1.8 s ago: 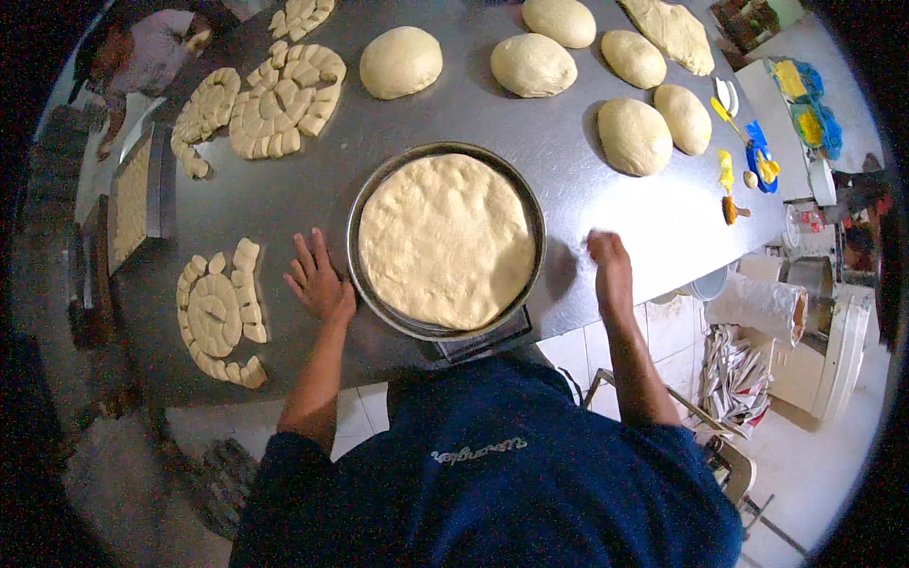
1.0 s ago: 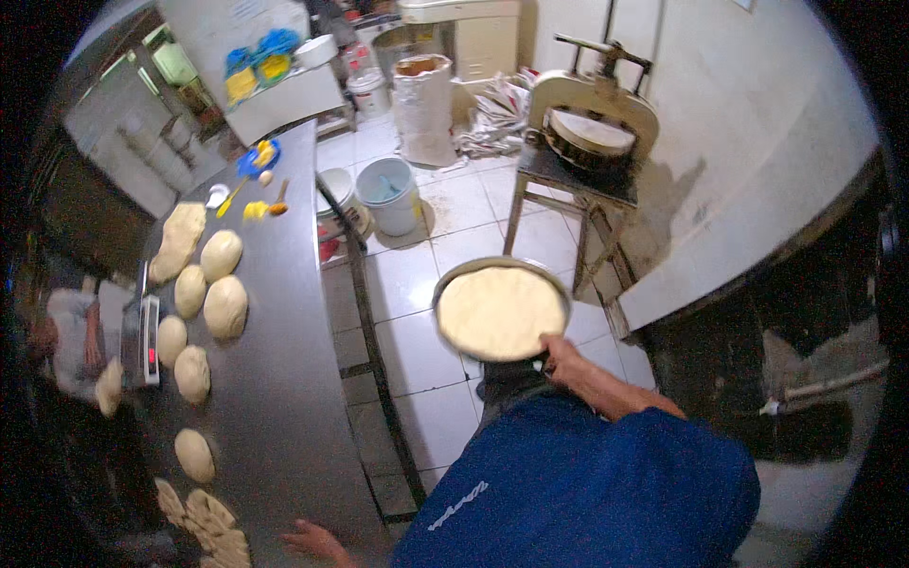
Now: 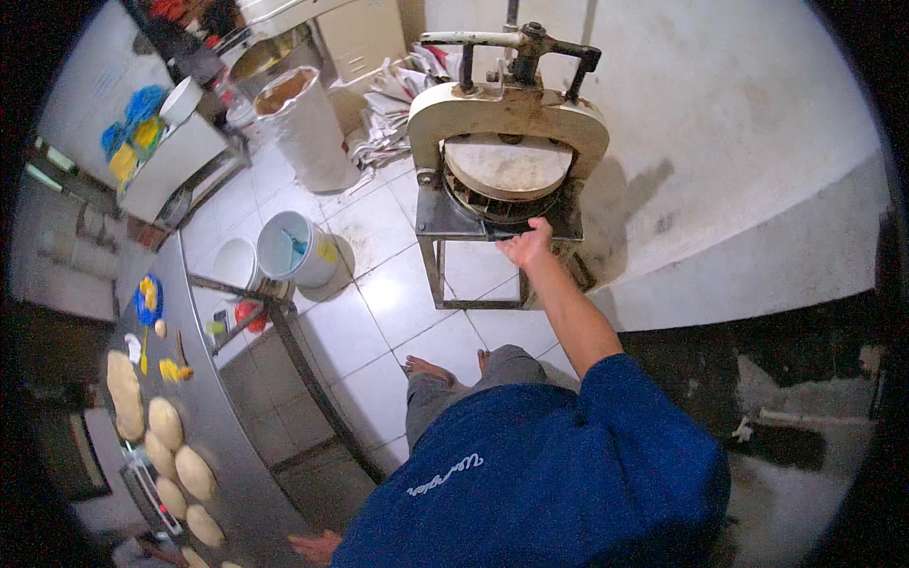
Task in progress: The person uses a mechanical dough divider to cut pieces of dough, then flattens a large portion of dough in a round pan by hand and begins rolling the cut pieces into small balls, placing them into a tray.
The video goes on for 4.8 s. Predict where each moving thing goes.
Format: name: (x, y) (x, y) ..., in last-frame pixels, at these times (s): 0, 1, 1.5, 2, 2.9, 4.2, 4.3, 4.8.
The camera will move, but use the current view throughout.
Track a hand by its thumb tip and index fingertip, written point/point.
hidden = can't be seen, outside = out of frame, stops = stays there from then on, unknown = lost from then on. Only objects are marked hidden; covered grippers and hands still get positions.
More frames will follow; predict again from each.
round metal pan with handle: (507, 203) (489, 188) (489, 188) (489, 188) (489, 188) (489, 188) (489, 188) (498, 225)
flat dough round, cut into segments: hidden hidden hidden hidden hidden (455, 170) (455, 170) (493, 229)
long metal lever of the dough divider: (513, 11) outside outside outside (577, 13) outside stops
white and black crossbar handle of the dough divider: (508, 40) (529, 40) (502, 59) (476, 43) (468, 18) (516, 47) stops
left hand: (316, 518)/(292, 522) (497, 79)/(482, 64) (473, 96)/(455, 78) (484, 8)/(468, 23) (767, 244)/(738, 162) (468, 76)/(458, 64) (476, 75)/(464, 61) (471, 71)/(457, 53)
right hand: (531, 216)/(509, 223) outside unknown

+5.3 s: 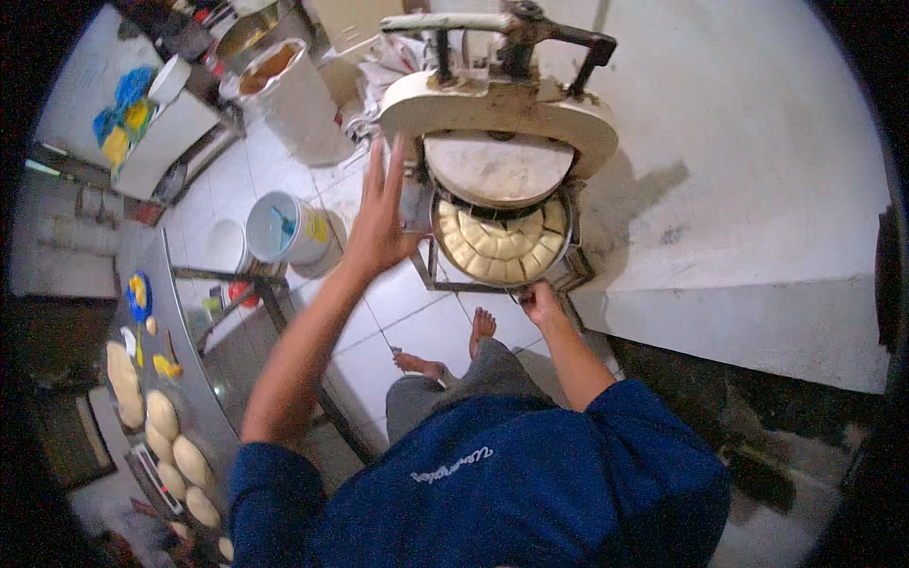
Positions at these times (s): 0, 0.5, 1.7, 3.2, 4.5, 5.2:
round metal pan with handle: (501, 236) (529, 305) (508, 397) hidden outside hidden
flat dough round, cut into segments: (500, 241) (527, 313) (505, 398) hidden outside outside
left hand: (419, 225)/(392, 150) (341, 503)/(317, 516) (626, 453)/(600, 480) outside outside outside
right hand: (524, 290)/(527, 280) (598, 342)/(589, 329) (535, 215)/(557, 213) unknown

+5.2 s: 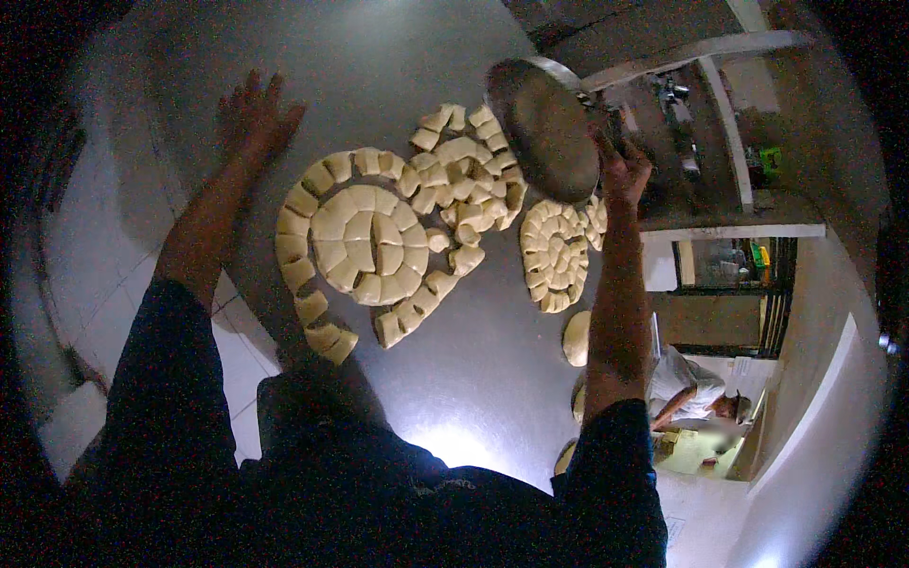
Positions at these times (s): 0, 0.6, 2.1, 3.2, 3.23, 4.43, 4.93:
round metal pan with handle: (544, 131) (514, 410) (530, 401) stops
large smooth dough portion: (577, 338) (577, 338) (577, 338) (550, 414) (554, 431) (554, 493) (525, 478)
left hand: (301, 105)/(276, 74) (371, 106)/(360, 62) (504, 469)/(524, 450) (480, 475)/(493, 448) (477, 473)/(489, 445) (619, 476)/(630, 432) (521, 506)/(544, 478)
right hand: (613, 167)/(612, 152) (534, 473)/(528, 458) (527, 469)/(518, 466) (564, 422)/(554, 403) (567, 437)/(558, 417) (575, 479)/(608, 472) (493, 485)/(511, 459)

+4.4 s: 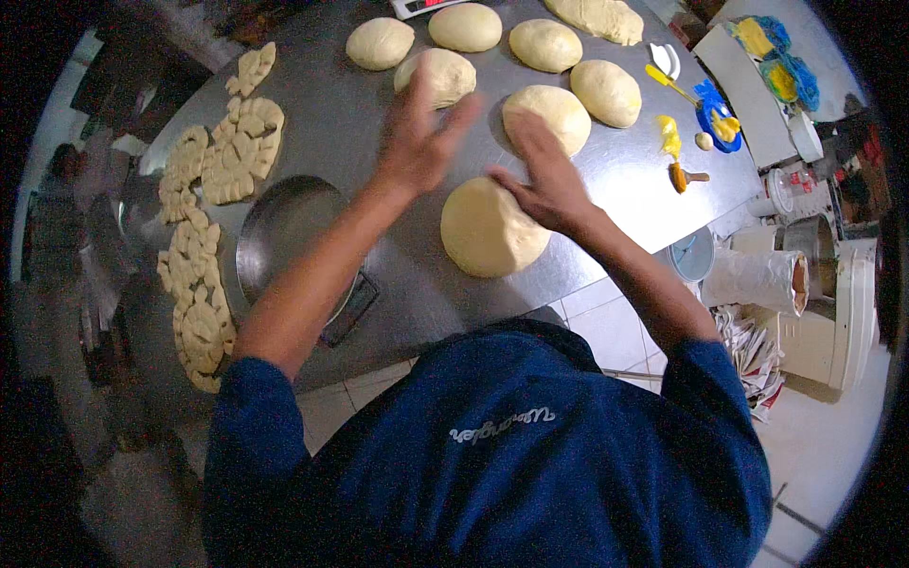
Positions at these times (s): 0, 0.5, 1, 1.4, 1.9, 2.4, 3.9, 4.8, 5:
large smooth dough portion: (493, 227) (486, 228) (493, 224) (486, 218) (483, 223) (490, 213) (446, 216) (440, 220) (433, 224)
left hand: (488, 108)/(436, 53) (518, 265)/(506, 201) (532, 202)/(529, 140) (521, 225)/(488, 168) (497, 174)/(458, 130) (460, 135)/(441, 119) (438, 202)/(383, 172) (538, 323)/(522, 253) (532, 317)/(519, 241)
right hand: (493, 176)/(512, 108) (463, 285)/(444, 242) (487, 238)/(461, 198) (462, 273)/(451, 214) (477, 234)/(461, 182) (478, 163)/(486, 132) (437, 222)/(406, 176) (385, 266)/(375, 196) (389, 215)/(369, 168)

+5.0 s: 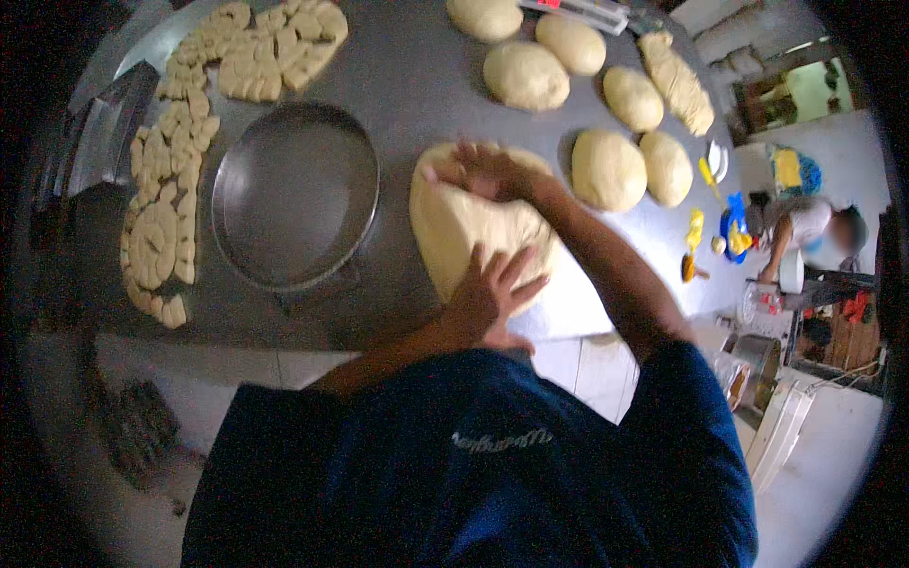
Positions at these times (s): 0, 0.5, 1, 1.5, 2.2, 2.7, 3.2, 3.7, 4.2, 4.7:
round metal pan with handle: (295, 196) (295, 196) (295, 196) (295, 196) (295, 196) (295, 196) (299, 190) (319, 192) (320, 190) (331, 182)
large smooth dough portion: (483, 227) (490, 222) (501, 225) (493, 228) (487, 223) (546, 210) (601, 284) (343, 124) (313, 199) (309, 189)
left hand: (531, 352)/(548, 278) (489, 258)/(469, 194) (520, 178)/(482, 127) (423, 221)/(437, 175) (440, 202)/(398, 181) (592, 277)/(566, 252) (243, 250)/(203, 231) (264, 247)/(236, 221) (251, 229)/(231, 207) (265, 233)/(245, 209)
right hand: (437, 194)/(433, 135) (515, 163)/(527, 130) (547, 180)/(565, 159) (496, 235)/(506, 197) (572, 156)/(548, 143) (569, 221)/(548, 208) (591, 269)/(590, 259) (315, 172)/(303, 117) (272, 224)/(259, 176) (271, 236)/(255, 203)

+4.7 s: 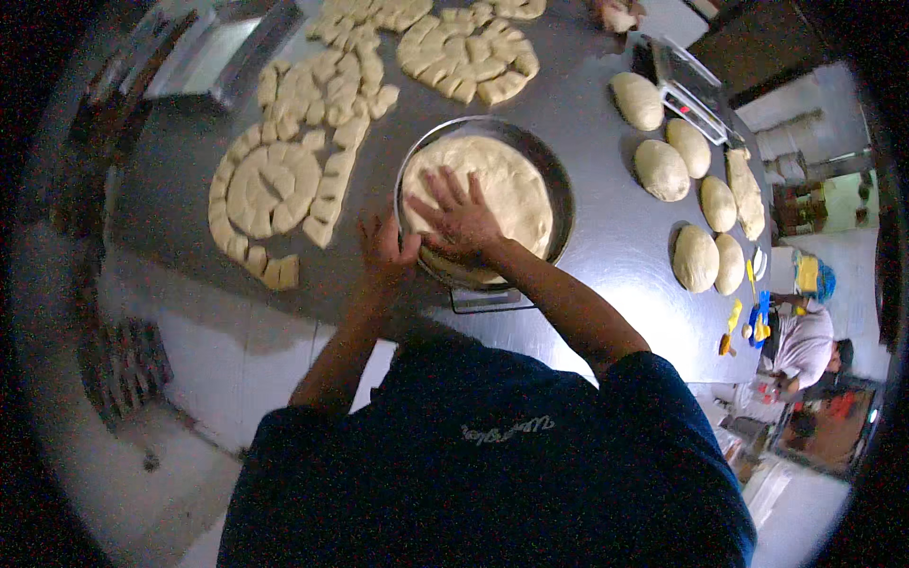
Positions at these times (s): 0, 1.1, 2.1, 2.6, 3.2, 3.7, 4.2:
round metal pan with handle: (483, 203) (514, 237) (514, 237) (514, 237) (514, 237) (514, 237) (528, 244)
large smooth dough portion: (479, 206) (510, 235) (510, 237) (509, 238) (520, 246) (508, 241) (533, 247)
left hand: (410, 231)/(390, 199) (527, 350)/(537, 280) (520, 354)/(518, 300) (515, 223)/(526, 168) (539, 276)/(551, 209) (535, 259)/(541, 204) (459, 216)/(449, 194)
right hand: (423, 236)/(412, 198) (511, 213)/(523, 191) (482, 212)/(502, 183) (586, 199)/(567, 201) (709, 299)/(728, 318) (691, 291)/(712, 307) (538, 249)/(558, 208)

